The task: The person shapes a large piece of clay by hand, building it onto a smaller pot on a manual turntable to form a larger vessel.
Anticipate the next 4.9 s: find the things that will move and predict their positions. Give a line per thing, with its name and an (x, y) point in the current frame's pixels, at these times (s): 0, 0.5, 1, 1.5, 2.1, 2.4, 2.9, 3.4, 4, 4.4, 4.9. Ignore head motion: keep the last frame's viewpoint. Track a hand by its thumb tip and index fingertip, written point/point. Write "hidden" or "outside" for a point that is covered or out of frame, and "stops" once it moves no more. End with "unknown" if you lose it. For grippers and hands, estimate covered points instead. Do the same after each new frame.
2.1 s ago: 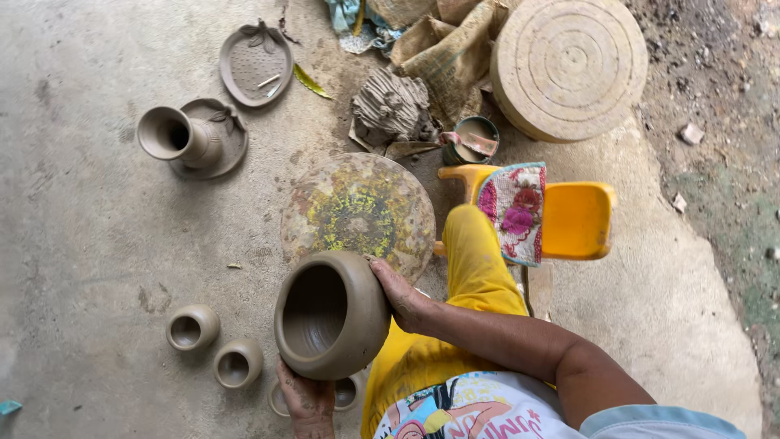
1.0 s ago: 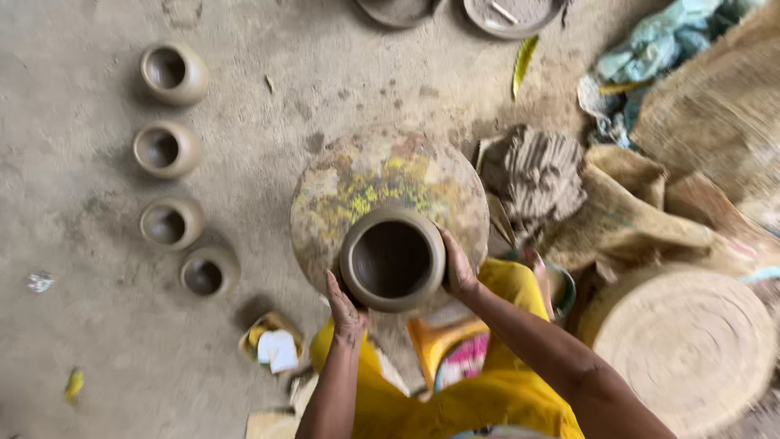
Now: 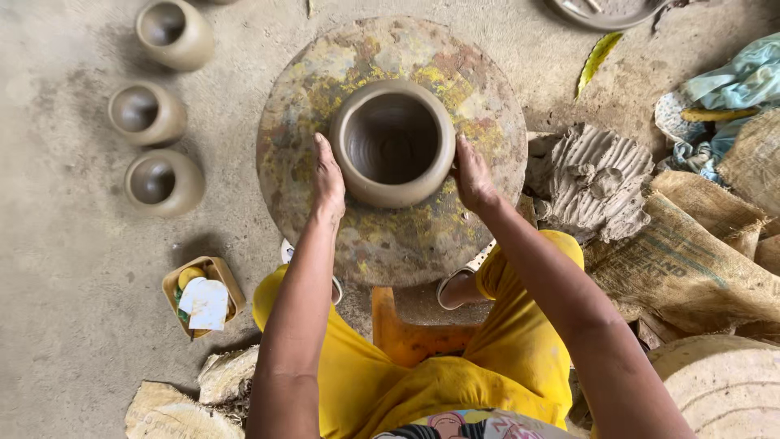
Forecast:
large round clay pot: (392, 143) (400, 143) (400, 143) (400, 143) (399, 132) (400, 128) (405, 121) (405, 121) (405, 121) (397, 123) (395, 125)
paint-stained round turntable: (391, 151) (391, 151) (391, 151) (391, 151) (391, 151) (391, 151) (391, 151) (402, 139) stops
left hand: (320, 141)/(317, 137) (339, 164)/(343, 151) (454, 301)/(452, 305) (450, 293)/(435, 290) (338, 138)/(297, 116) (326, 126)/(327, 116) (302, 179)/(246, 185) (351, 224)/(309, 237) (330, 197)/(284, 189) (329, 130)/(324, 106) (332, 150)/(323, 129)
right hand: (460, 145)/(449, 135) (466, 156)/(453, 134) (532, 132)/(525, 114) (547, 113)/(542, 100) (470, 117)/(460, 103) (459, 116)/(456, 95) (548, 89)/(526, 70) (535, 93)/(501, 82) (493, 99)/(468, 87) (454, 114)/(452, 90) (451, 104)/(444, 83)

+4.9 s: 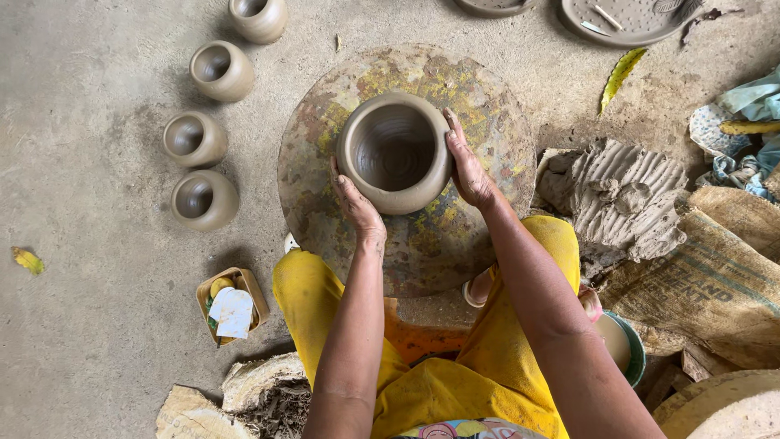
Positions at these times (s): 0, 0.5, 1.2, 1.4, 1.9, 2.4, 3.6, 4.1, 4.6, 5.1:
hand-sized lump of wet clay: hidden hidden hidden hidden hidden hidden (517, 185) (524, 179) (517, 176) (583, 133)
left hand: (337, 177)/(331, 157) (328, 126)/(328, 104) (347, 146)/(317, 103) (390, 172)/(390, 146) (517, 180)/(523, 157) (518, 186)/(525, 155) (499, 147)/(531, 158) (505, 149)/(532, 154) (487, 140)/(527, 155) (532, 113)/(560, 121)
right hand: (450, 131)/(447, 111) (435, 137)/(446, 105) (522, 149)/(549, 107) (573, 211)/(627, 181) (568, 215)/(607, 176) (567, 227)/(579, 217) (558, 207)/(592, 167) (562, 212)/(565, 205) (576, 241)/(581, 230) (579, 195)/(587, 169)

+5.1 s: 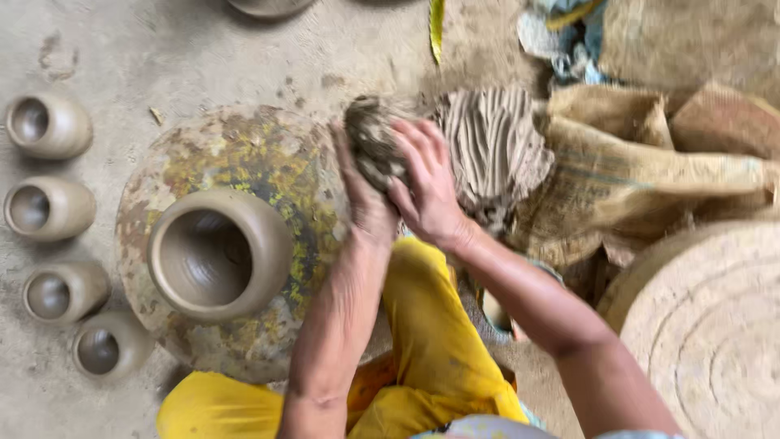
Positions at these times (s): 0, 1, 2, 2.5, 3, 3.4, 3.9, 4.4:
hand-sized lump of wet clay: (377, 143) (353, 221) (335, 277) (295, 368) (330, 330) (335, 285) (326, 315) (368, 290)
left hand: (323, 145)/(367, 127) (302, 209)/(359, 185) (295, 277)/(325, 250) (259, 343)/(299, 304) (325, 278)/(356, 260) (342, 253)/(371, 241) (341, 256)/(371, 236) (322, 294)/(358, 246)
right hand: (389, 217)/(393, 180) (448, 175)/(474, 193) (516, 210)/(511, 190) (425, 238)/(413, 230) (458, 154)/(463, 107) (457, 96)/(467, 90) (459, 166)/(476, 179) (566, 205)/(552, 173)

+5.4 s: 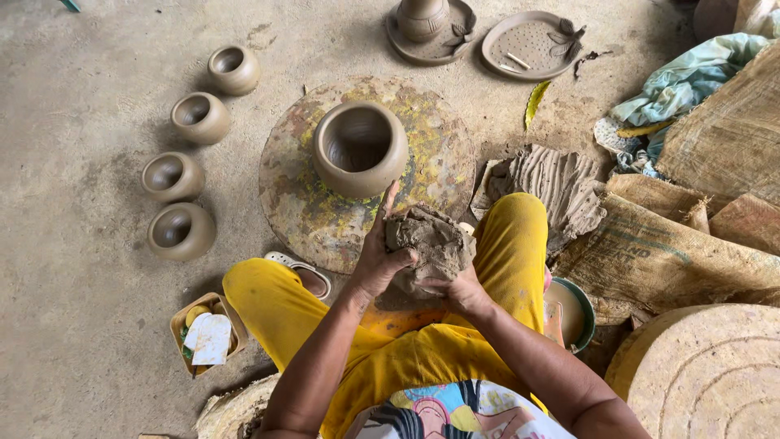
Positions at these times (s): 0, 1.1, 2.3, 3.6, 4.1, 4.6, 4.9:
hand-sized lump of wet clay: (428, 249) (380, 250) (368, 262) (358, 250) (361, 247) (341, 244) (330, 251)
left hand: (414, 263)/(395, 184) (332, 234)/(390, 202) (343, 229)/(365, 197) (341, 228)/(369, 200) (338, 226)/(369, 200) (315, 229)/(350, 202) (293, 242)/(327, 205)
right hand: (421, 284)/(428, 244) (468, 216)/(478, 162) (405, 309)/(410, 288) (409, 306)/(401, 282) (404, 305)/(407, 280) (495, 278)/(494, 254) (565, 304)/(564, 295)

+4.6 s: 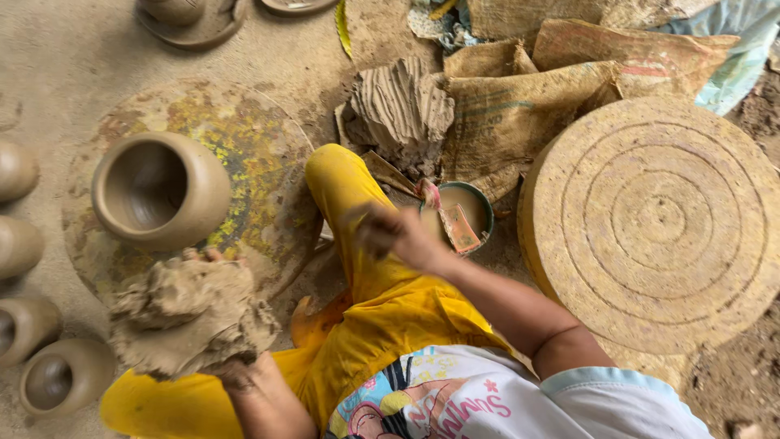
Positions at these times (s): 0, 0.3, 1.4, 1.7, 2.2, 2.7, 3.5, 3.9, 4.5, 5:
hand-sized lump of wet clay: (191, 316) (186, 329) (302, 271) (304, 233) (228, 265) (262, 273) (285, 244) (263, 219) (238, 281) (245, 292)
left hand: (143, 326)/(170, 267) (125, 358)/(149, 286) (279, 319)/(226, 217) (312, 260)/(212, 234) (174, 296)/(185, 249) (191, 283)/(214, 217) (284, 298)/(207, 216) (283, 254)/(182, 241) (181, 307)/(210, 259) (177, 301)/(206, 246)
right hand: (367, 240)/(351, 220) (458, 206)/(454, 199) (316, 296)/(298, 253) (308, 249)/(293, 220) (343, 276)/(323, 203) (287, 251)/(264, 211) (318, 279)/(297, 232) (274, 224)/(261, 200) (300, 249)/(294, 213) (285, 272)/(232, 220)

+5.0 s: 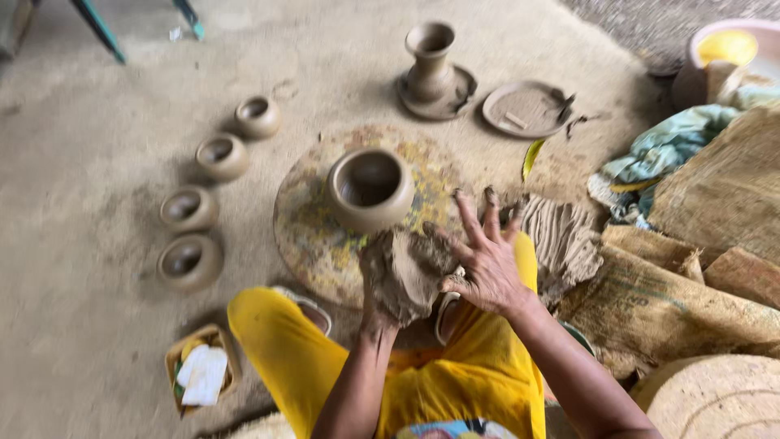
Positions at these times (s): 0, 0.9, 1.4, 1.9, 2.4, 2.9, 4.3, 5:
hand-sized lump of wet clay: (405, 273) (398, 275) (394, 279) (396, 275) (396, 277) (400, 284) (406, 288) (414, 291)
left hand: (370, 246)/(401, 227) (355, 259)/(385, 241) (360, 255)/(383, 240) (363, 261)/(375, 235) (354, 257)/(387, 237) (365, 259)/(396, 242) (407, 272)/(408, 254) (448, 292)/(434, 265)
right hand: (443, 280)/(440, 222) (426, 274)/(416, 252) (438, 299)/(433, 292) (484, 252)/(477, 249) (445, 320)/(432, 273) (443, 319)/(429, 266) (421, 313)/(424, 256) (439, 324)/(426, 294)

